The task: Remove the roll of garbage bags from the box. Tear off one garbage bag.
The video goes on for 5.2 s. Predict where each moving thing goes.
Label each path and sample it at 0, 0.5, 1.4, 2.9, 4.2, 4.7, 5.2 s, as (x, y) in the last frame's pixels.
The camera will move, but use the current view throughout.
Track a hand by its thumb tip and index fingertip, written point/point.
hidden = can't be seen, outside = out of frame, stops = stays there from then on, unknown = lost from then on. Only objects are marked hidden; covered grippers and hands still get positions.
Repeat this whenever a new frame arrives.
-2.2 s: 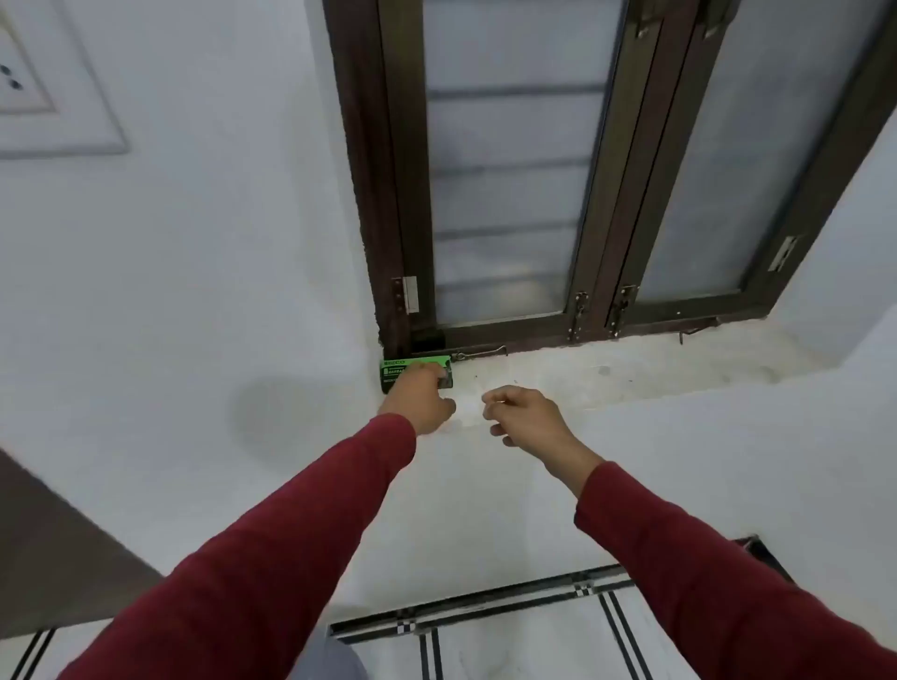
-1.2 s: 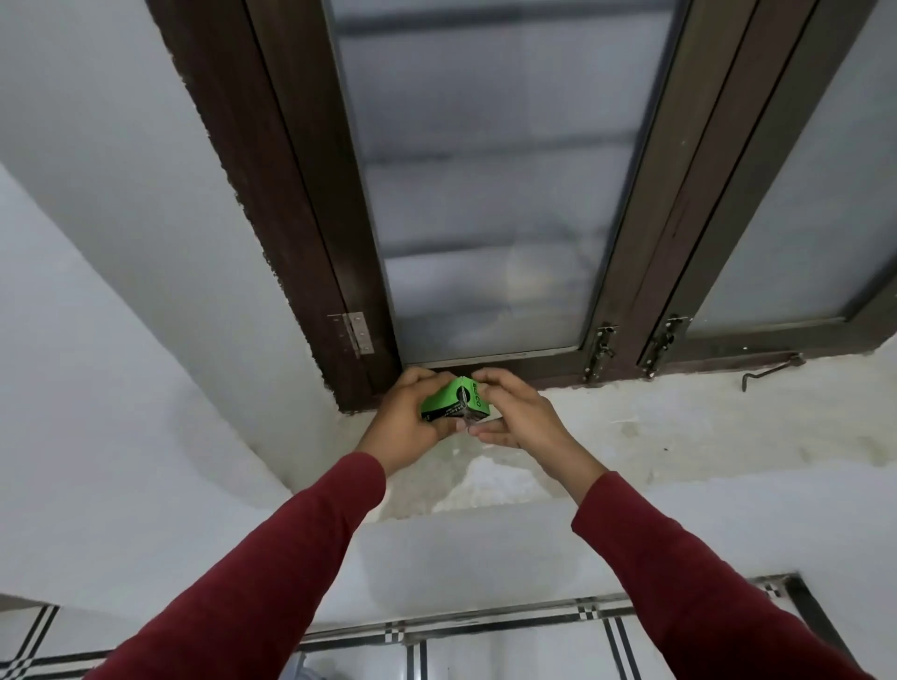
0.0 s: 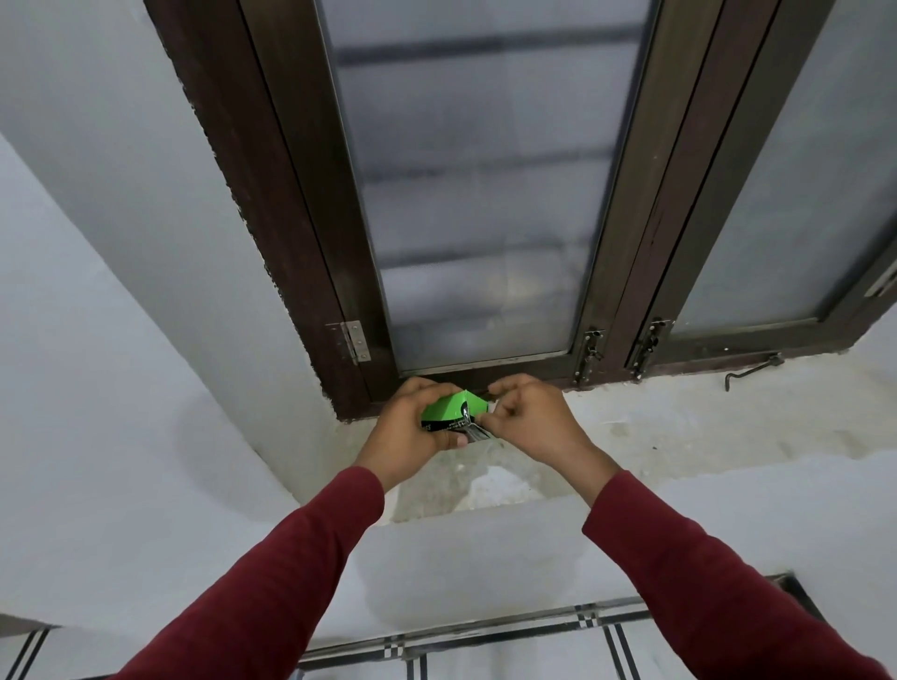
green and black garbage bag box: (453, 411) (450, 412) (452, 382) (392, 427) stops
roll of black garbage bags: hidden hidden (502, 406) (443, 450) (456, 437) (458, 433) (458, 430)
black garbage bag: hidden hidden hidden (496, 438) (505, 492) (508, 445) (507, 433)
left hand: (466, 441)/(458, 387) (467, 442)/(465, 385) (463, 383)/(489, 366) (469, 445)/(471, 434) (475, 431)/(486, 427) (476, 431)/(482, 418) (482, 431)/(481, 417)
right hand: (482, 418)/(494, 426) (476, 417)/(488, 415) (506, 397)/(488, 399) (535, 434)/(522, 422) (474, 428)/(477, 442) (544, 420)/(527, 428) (545, 437)/(512, 431)

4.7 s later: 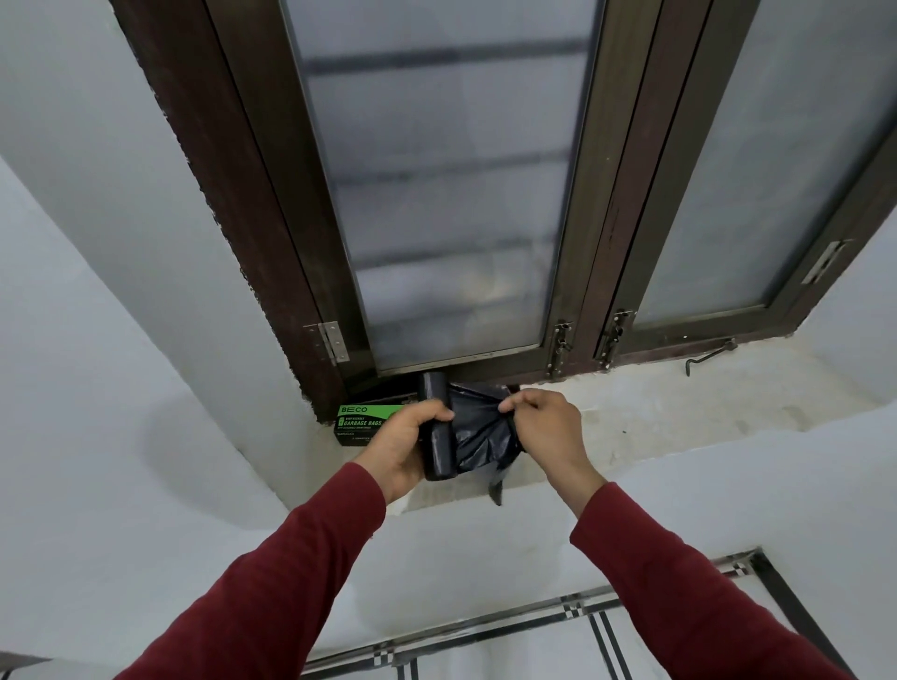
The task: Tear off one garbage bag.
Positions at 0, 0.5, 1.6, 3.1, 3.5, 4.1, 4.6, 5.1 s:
roll of black garbage bags: (437, 426) (438, 423) (431, 431) (429, 438) (436, 440) (439, 435) (430, 408) (454, 417)
black garbage bag: (486, 435) (484, 423) (481, 427) (483, 432) (488, 442) (479, 437) (525, 420) (515, 421)
left hand: (455, 422)/(460, 411) (460, 422)/(459, 410) (444, 416)/(457, 409) (449, 426)/(457, 414) (464, 428)/(466, 416) (459, 425)/(464, 412) (452, 394)/(448, 391) (470, 402)/(451, 378)
right hand: (519, 409)/(503, 417) (521, 424)/(489, 420) (484, 414)/(497, 402) (494, 406)/(490, 418) (471, 426)/(475, 411) (474, 409)/(474, 404) (526, 401)/(531, 407) (539, 407)/(517, 372)

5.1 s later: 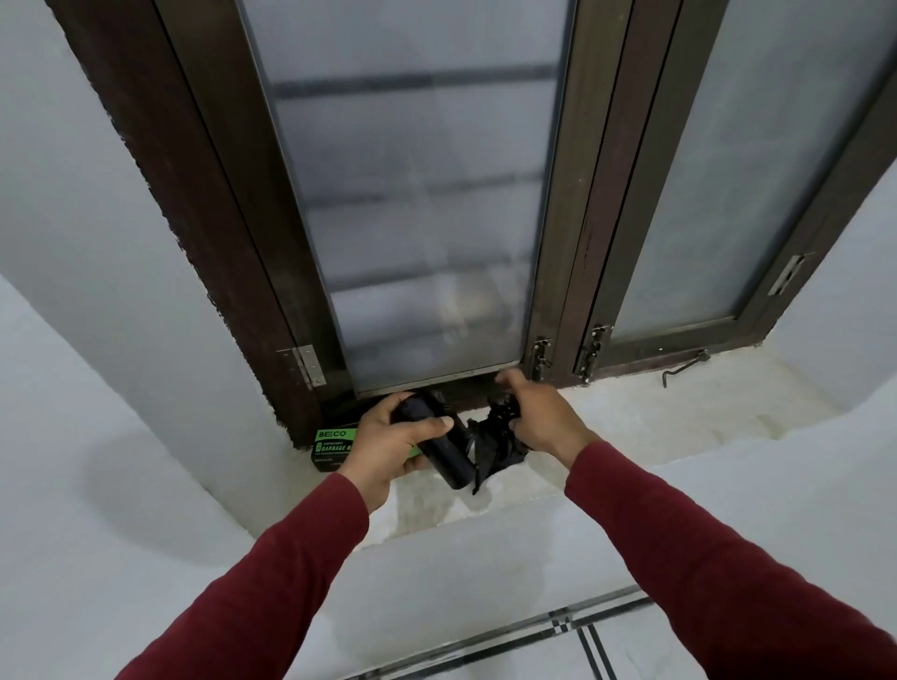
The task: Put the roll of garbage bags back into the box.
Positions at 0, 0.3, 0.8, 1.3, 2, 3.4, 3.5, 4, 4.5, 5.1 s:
green and black garbage bag box: (346, 447) (346, 447) (346, 447) (346, 447) (373, 452) (394, 451) (392, 451) (394, 448) stops
roll of black garbage bags: (436, 440) (439, 437) (461, 435) (453, 430) (471, 438) (408, 421) (407, 422) hidden hidden hidden
black garbage bag: (498, 440) (502, 435) (442, 448) stops
left hand: (451, 425)/(431, 400) (445, 425)/(424, 404) (453, 412)/(448, 408) (432, 416)/(428, 409) (390, 428)/(400, 417) (417, 448)/(395, 392) (414, 446)/(392, 390) (396, 426)/(390, 412) (404, 452)/(383, 412) (413, 457)/(393, 418)
right hand: (521, 425)/(499, 390) (546, 422)/(535, 400) (468, 430)/(461, 423) (481, 434)/(515, 431) (449, 433)/(462, 411) (391, 412)/(397, 390) (388, 405)/(397, 392) (408, 391)/(407, 389) (385, 412)/(394, 402) (394, 412)/(404, 412)

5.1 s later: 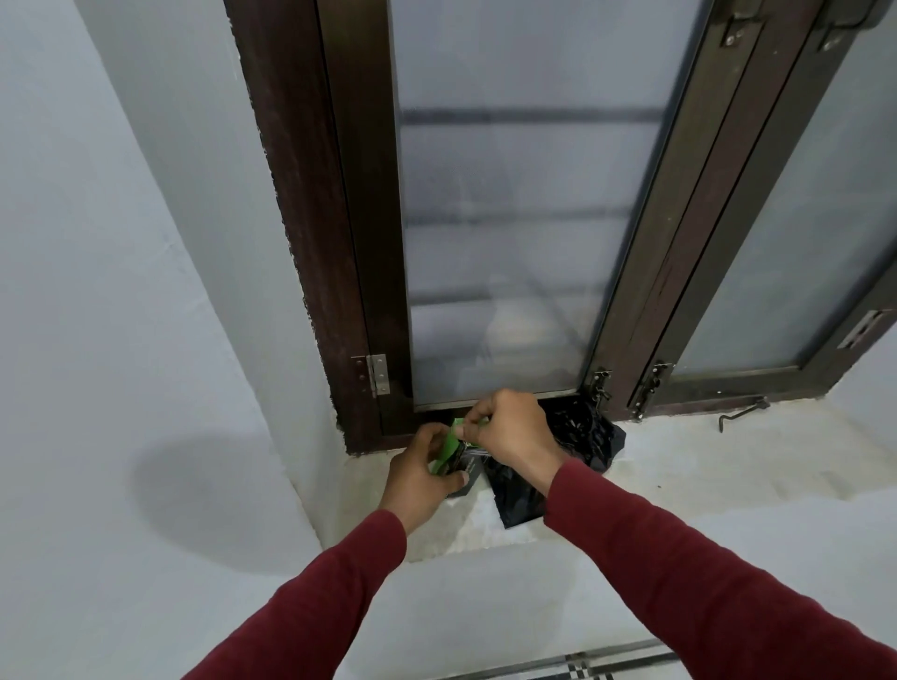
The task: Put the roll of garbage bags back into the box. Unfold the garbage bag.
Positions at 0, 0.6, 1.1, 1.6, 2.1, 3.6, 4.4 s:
green and black garbage bag box: (457, 460) (410, 459) (402, 470) stops
black garbage bag: (563, 449) (563, 449) (578, 459) (682, 539) outside hidden hidden
left hand: (468, 476)/(452, 434) (391, 470)/(404, 433) (465, 487)/(474, 448) (542, 471)/(536, 472) (462, 476)/(458, 473) unknown
right hand: (457, 428)/(466, 429) (441, 472)/(442, 456) (526, 485)/(518, 475) (555, 453)/(521, 482) (515, 639)/(496, 605) unknown

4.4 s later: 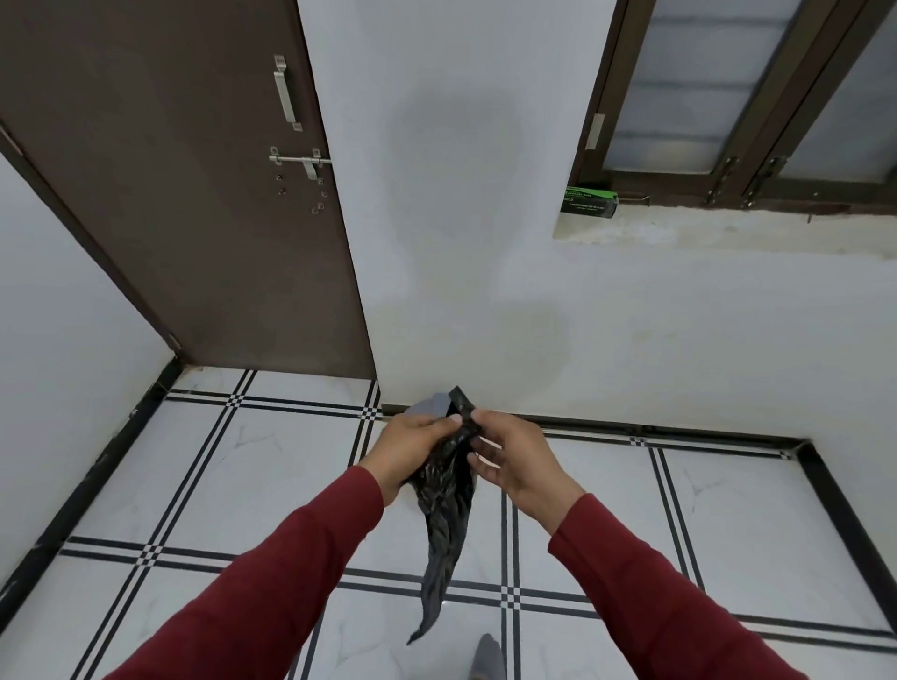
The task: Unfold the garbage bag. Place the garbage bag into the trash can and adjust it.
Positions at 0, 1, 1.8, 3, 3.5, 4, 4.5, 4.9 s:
black garbage bag: (446, 498) (465, 410) (437, 397) (373, 353) (382, 343) (397, 274) (408, 285) (413, 398)
left hand: (460, 414)/(467, 428) (466, 387)/(449, 407) (415, 400)/(416, 362) (341, 384)/(350, 335) (347, 368)/(361, 326) (350, 303)/(361, 263) (375, 318)/(374, 283) (376, 408)/(387, 380)
right hand: (471, 422)/(468, 416) (483, 402)/(485, 394) (468, 414)/(473, 386) (423, 360)/(403, 351) (434, 353)/(413, 349) (449, 304)/(450, 272) (451, 310)/(458, 278) (449, 409)/(448, 401)

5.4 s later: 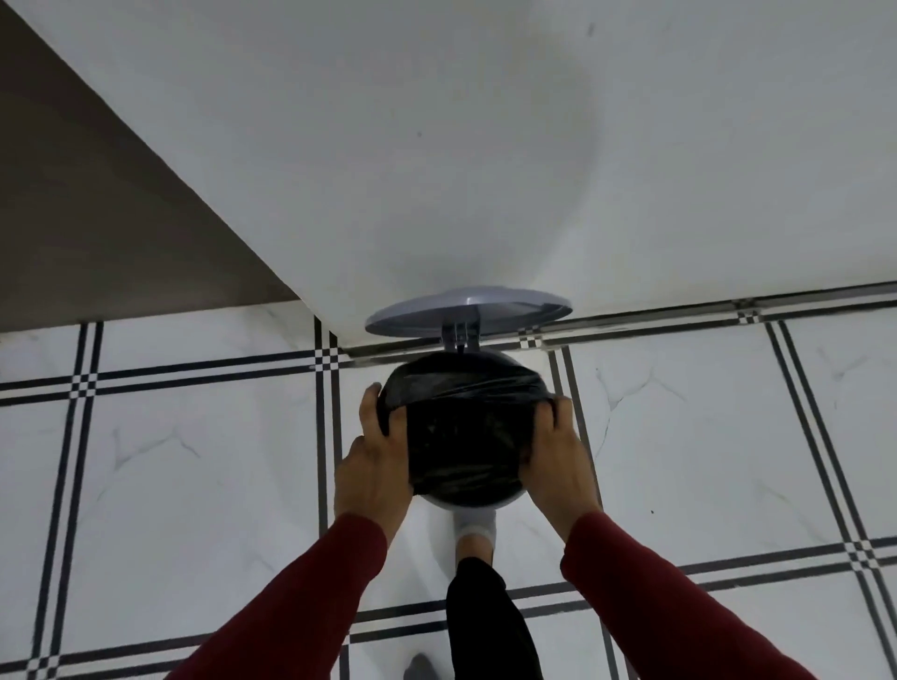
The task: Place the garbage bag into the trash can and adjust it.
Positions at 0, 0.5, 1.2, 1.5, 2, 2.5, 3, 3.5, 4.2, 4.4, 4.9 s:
black garbage bag: (465, 428) (471, 416) (468, 384) (470, 392) (468, 404) (480, 436) (485, 435) (480, 430) (469, 426) stops
left hand: (393, 478)/(393, 407) (415, 411)/(423, 352) (389, 397)/(409, 379) (388, 426)/(408, 379) (383, 453)/(391, 402) (414, 503)/(407, 487) (396, 496)/(402, 494) (387, 434)/(387, 410) (375, 398)/(385, 380) (406, 391)/(404, 375) (374, 369)/(380, 374)
right hand: (535, 457)/(532, 414) (530, 411)/(516, 375) (556, 398)/(546, 389) (550, 405)/(554, 400) (552, 429)/(548, 415) (550, 466)/(544, 446) (559, 469)/(556, 463) (551, 406)/(547, 404) (531, 373)/(533, 386) (524, 375)/(532, 375) (462, 429)/(453, 419)

